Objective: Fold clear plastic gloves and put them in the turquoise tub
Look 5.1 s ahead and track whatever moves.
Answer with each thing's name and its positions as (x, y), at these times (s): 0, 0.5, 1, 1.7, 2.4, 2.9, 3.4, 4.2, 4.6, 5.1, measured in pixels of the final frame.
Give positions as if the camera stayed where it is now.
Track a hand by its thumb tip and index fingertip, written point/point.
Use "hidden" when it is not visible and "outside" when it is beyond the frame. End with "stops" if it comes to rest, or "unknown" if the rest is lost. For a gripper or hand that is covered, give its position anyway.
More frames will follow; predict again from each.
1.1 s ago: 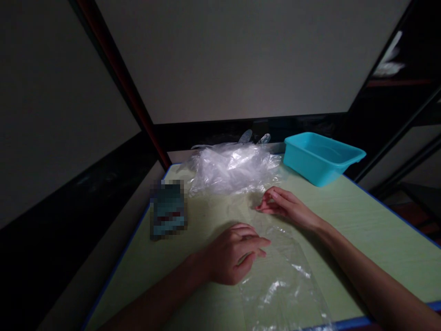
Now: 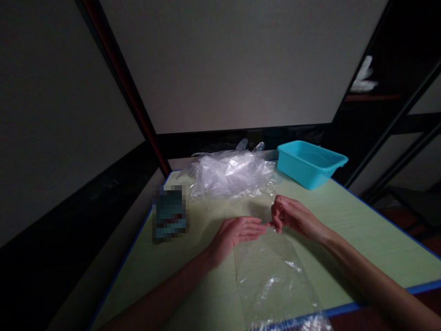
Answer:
clear plastic glove: (270, 268) (270, 268) (270, 268) (265, 260) (263, 229) stops
left hand: (245, 215)/(262, 222) (256, 226)/(267, 233) (237, 210)/(265, 226) (248, 216)/(269, 237) (251, 219)/(266, 223) (251, 219)/(265, 222) (251, 220)/(263, 222) (237, 210)/(230, 195) (231, 256)/(224, 231) (233, 245)/(216, 217)
right hand: (280, 201)/(278, 216) (281, 223)/(289, 243) (317, 281)/(298, 255) (308, 284)/(287, 276) (281, 211)/(272, 209) (281, 225)/(277, 203) (281, 230)/(277, 205) (287, 228)/(287, 206) (294, 234)/(298, 212) (293, 241)/(297, 216)

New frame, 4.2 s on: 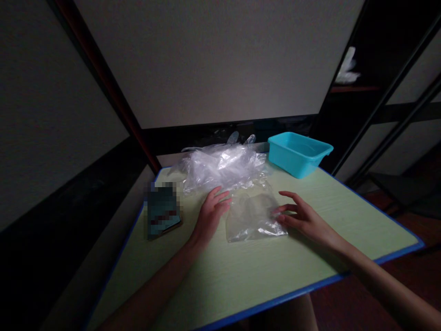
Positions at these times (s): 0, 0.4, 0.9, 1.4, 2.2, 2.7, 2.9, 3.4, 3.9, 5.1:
clear plastic glove: (255, 217) (255, 219) (254, 219) (252, 227) (250, 230) (249, 231) (248, 232) (248, 231) (247, 230) (244, 230)
left hand: (230, 201)/(223, 188) (227, 246)/(219, 223) (229, 235)/(210, 211) (223, 246)/(203, 216) (227, 251)/(208, 218) (221, 248)/(205, 222) (221, 249)/(206, 220) (220, 249)/(207, 220) (218, 250)/(208, 222) (235, 283)/(234, 238)
right hand: (279, 215)/(279, 195) (285, 220)/(289, 200) (285, 226)/(288, 203) (284, 230)/(285, 207) (281, 233)/(282, 209) (282, 223)/(279, 208) (282, 223)/(279, 210) (280, 227)/(274, 211) (281, 227)/(273, 215) (286, 305)/(273, 242)

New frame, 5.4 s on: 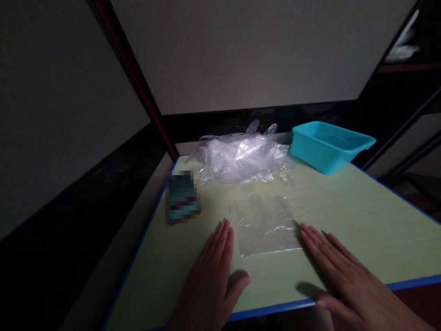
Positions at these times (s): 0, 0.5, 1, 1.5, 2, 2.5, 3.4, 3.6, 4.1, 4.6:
clear plastic glove: (267, 226) (267, 226) (267, 226) (267, 226) (263, 221) (267, 221) (272, 271) (266, 263) (270, 244) (263, 256)
left hand: (239, 272)/(237, 231) (286, 287)/(274, 235) (260, 268)/(269, 236) (250, 260)/(259, 238) (247, 259)/(257, 239) (244, 251)/(259, 239) (235, 234)/(231, 248) (232, 233)/(230, 231) (237, 257)/(222, 212) (220, 235)/(213, 216)
right hand: (312, 302)/(305, 240) (289, 300)/(277, 238) (313, 264)/(294, 240) (306, 259)/(291, 251) (305, 243)/(287, 234) (307, 239)/(292, 236) (292, 223)/(292, 237) (282, 219)/(285, 232) (288, 207)/(289, 217) (309, 244)/(304, 236)

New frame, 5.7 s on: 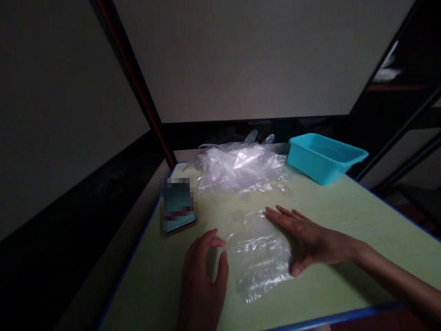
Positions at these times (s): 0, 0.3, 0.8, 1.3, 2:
left hand: (219, 251)/(218, 236) (233, 258)/(238, 245) (297, 290)/(301, 268) (301, 293)/(306, 273) (301, 288)/(306, 283)
right hand: (290, 278)/(266, 214) (287, 240)/(273, 206) (269, 232)/(259, 207) (268, 212)/(263, 190) (279, 229)/(270, 192)

